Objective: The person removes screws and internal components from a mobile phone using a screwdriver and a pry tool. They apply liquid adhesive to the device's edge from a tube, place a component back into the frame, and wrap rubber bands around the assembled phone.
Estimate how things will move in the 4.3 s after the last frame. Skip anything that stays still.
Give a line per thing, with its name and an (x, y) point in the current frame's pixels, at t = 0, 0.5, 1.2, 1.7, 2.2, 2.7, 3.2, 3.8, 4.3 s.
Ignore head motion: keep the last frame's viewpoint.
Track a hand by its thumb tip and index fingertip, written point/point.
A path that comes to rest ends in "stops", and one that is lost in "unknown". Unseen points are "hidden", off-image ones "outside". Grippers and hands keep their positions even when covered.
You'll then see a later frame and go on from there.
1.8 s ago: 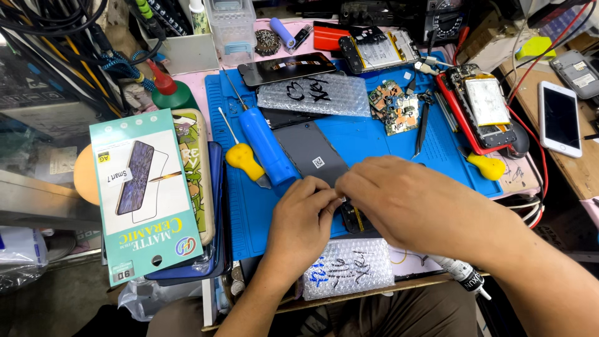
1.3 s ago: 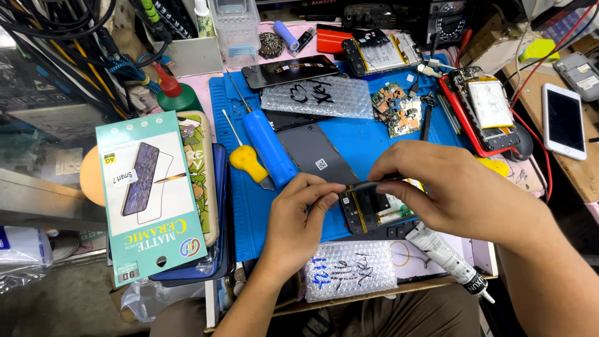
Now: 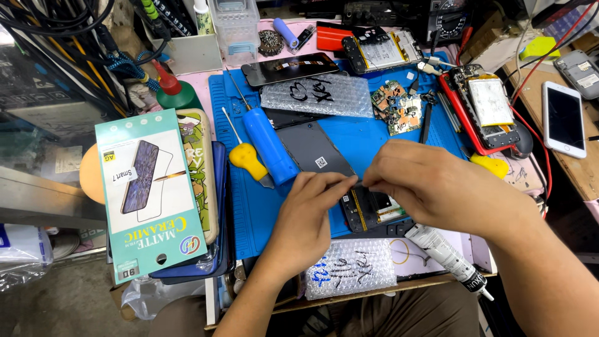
opened black phone with rubber bands: (382, 206) (382, 206) (382, 206) (382, 206) (382, 206) (382, 206) (382, 206) (382, 206) (412, 183)
left hand: (323, 212)/(354, 176) (324, 213)/(352, 176) (325, 214)/(353, 175) (328, 213)/(351, 176) (328, 211)/(350, 175) (362, 242)/(350, 175) (363, 243)/(339, 162) stops
right hand: (379, 194)/(370, 183) (376, 188)/(370, 178) (373, 188)/(367, 178) (374, 187)/(370, 179) (367, 188)/(363, 175) (351, 182)/(353, 162) (351, 182)/(345, 163) (358, 190)/(354, 170) (428, 166)/(429, 155)

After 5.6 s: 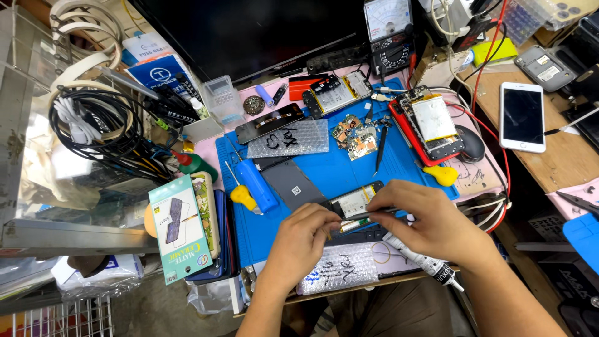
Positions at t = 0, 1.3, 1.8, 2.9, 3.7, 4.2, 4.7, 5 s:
left hand: (332, 228)/(335, 222) (325, 243)/(337, 232) (329, 249)/(332, 231) (326, 255)/(324, 235) (319, 255)/(318, 238) (318, 255)/(318, 238) (321, 255)/(318, 237) (326, 248)/(308, 210)
right hand: (376, 222)/(375, 210) (343, 236)/(338, 228) (336, 241)/(334, 227) (336, 237)/(322, 227) (327, 242)/(316, 232) (326, 241)/(314, 231) (327, 245)/(312, 234) (320, 253)/(300, 232)

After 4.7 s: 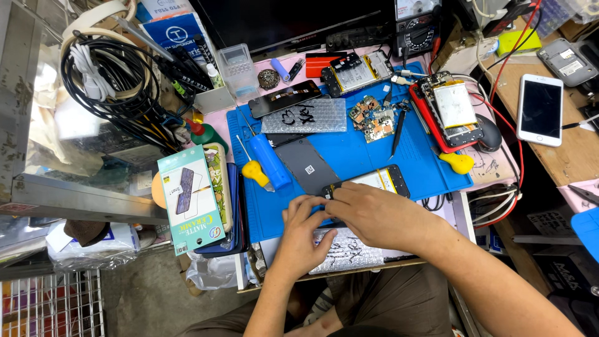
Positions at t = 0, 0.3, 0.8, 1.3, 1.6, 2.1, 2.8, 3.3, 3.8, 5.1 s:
thin metal screwdriver with red cap: hidden hidden hidden hidden hidden (424, 202) (472, 203) (451, 192) (472, 181) (455, 181)
left hand: (334, 234)/(333, 216) (339, 228)/(325, 189) (333, 225)/(322, 186) (334, 226)/(323, 186) (338, 225)/(324, 186) (356, 231)/(341, 179) (366, 163)/(363, 162) (363, 164)/(362, 161) (371, 169)/(371, 167) (392, 176)/(386, 161)
right hand: (346, 224)/(331, 211) (341, 231)/(322, 209) (335, 229)/(328, 215) (337, 231)/(329, 212) (335, 231)/(331, 215) (436, 210)/(434, 196) (472, 206)/(477, 192) (451, 197)/(457, 183) (471, 183)/(481, 171) (460, 186)/(467, 167)

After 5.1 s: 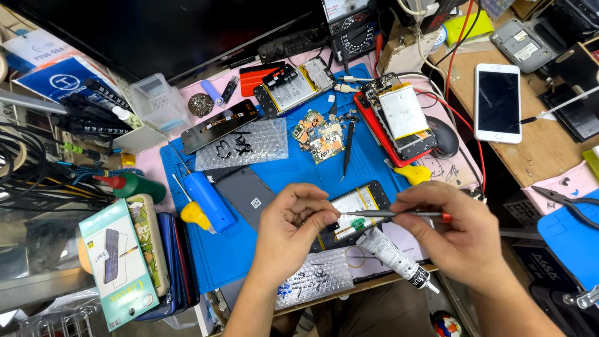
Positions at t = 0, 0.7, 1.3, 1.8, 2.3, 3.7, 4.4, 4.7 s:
thin metal screwdriver with red cap: (395, 214) (373, 224) (381, 200) (364, 210) (348, 213) hidden (337, 195) (334, 200)
left hand: (331, 212)/(325, 195) (321, 221)/(319, 206) (315, 208)/(323, 197) (301, 231)/(309, 223) (300, 231)/(306, 224) (300, 229)/(304, 224) (306, 236)/(307, 228) (310, 223)/(304, 220)
right hand: (401, 219)/(406, 197) (375, 238)/(378, 205) (389, 200)/(400, 183) (365, 215)/(367, 194) (345, 219)/(345, 199) (320, 233)/(296, 221) (340, 194)/(336, 183) (339, 202)/(333, 190)

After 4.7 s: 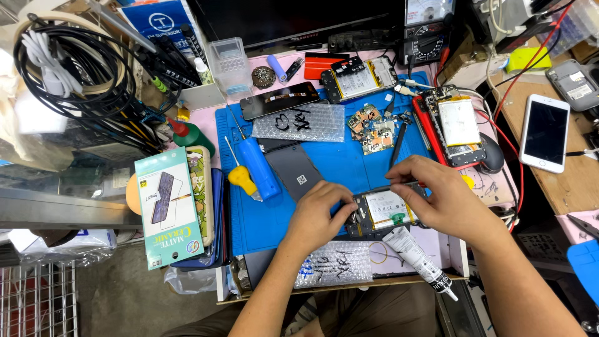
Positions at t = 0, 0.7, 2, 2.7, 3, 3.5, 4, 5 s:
thin metal screwdriver with red cap: (390, 187) (382, 192) (370, 193) hidden hidden hidden hidden (441, 179)
left hand: (355, 207)/(348, 203) (352, 204)/(349, 199) (356, 210)/(352, 197) (356, 210)/(352, 196) (355, 210)/(351, 198) (328, 258)/(337, 237) outside (378, 242)/(373, 201)
right hand: (395, 190)/(391, 178) (387, 197)/(382, 184) (383, 201)/(371, 185) (370, 198)/(364, 183) (363, 191)/(355, 177) (362, 186)/(362, 173) (371, 188)/(358, 173) (451, 201)/(446, 188)

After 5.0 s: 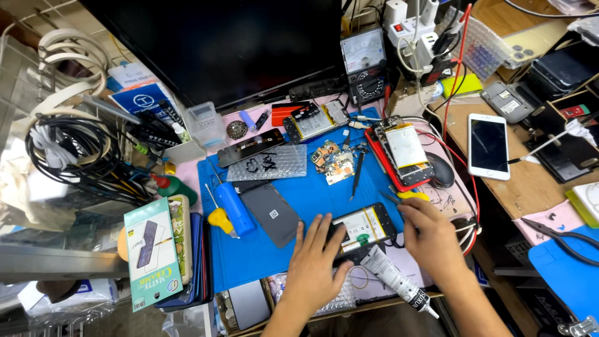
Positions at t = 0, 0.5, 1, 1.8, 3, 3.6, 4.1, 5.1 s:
opened black phone with rubber bands: (360, 229) (349, 233) (339, 248) (336, 280) (252, 326) (231, 313) (256, 291) (266, 296)
thin metal screwdriver with red cap: (395, 199) (387, 210) stops
blue electric screwdriver: (233, 206) (233, 206) (233, 206) (233, 206) (219, 199) (339, 295) (347, 312) (346, 319)
left hand: (348, 263)/(338, 226) (333, 266)/(332, 203) (283, 242)/(283, 206) (331, 266)/(328, 244) (244, 313)/(253, 292) (220, 285)/(232, 257) (252, 270)/(258, 240) (261, 274)/(268, 244)
right hand: (406, 218)/(400, 206) (385, 228)/(381, 205) (363, 262)/(345, 253) (366, 280)/(355, 280) (219, 218)/(241, 203) (349, 276)/(327, 269) (350, 317)/(342, 304) (348, 325)/(337, 300)

